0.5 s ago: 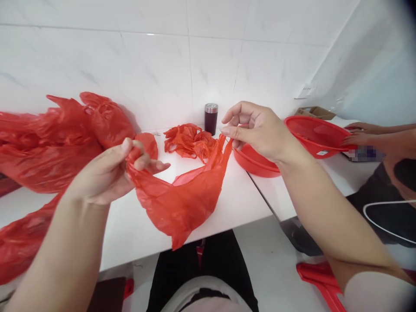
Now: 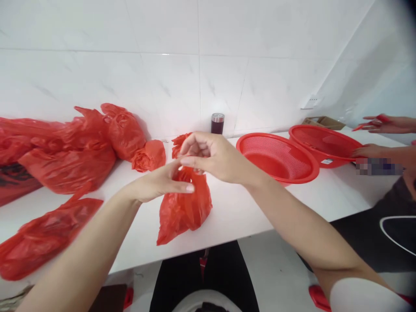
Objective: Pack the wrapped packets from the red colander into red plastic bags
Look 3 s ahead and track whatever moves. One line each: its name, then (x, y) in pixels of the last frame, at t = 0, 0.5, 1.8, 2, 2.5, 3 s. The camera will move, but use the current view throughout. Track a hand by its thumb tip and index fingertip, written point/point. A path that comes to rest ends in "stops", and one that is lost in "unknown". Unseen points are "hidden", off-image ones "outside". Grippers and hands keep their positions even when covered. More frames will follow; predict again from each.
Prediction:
left hand: (194, 185)/(199, 156) (188, 161)/(189, 173) (169, 194)/(174, 197) (169, 191)/(173, 190) (170, 193)/(173, 192) (154, 202)/(157, 208)
right hand: (183, 160)/(185, 156) (193, 174)/(194, 173) (196, 196)/(201, 190) (205, 187)/(209, 187) (207, 190)/(207, 188) (203, 200)/(210, 197)

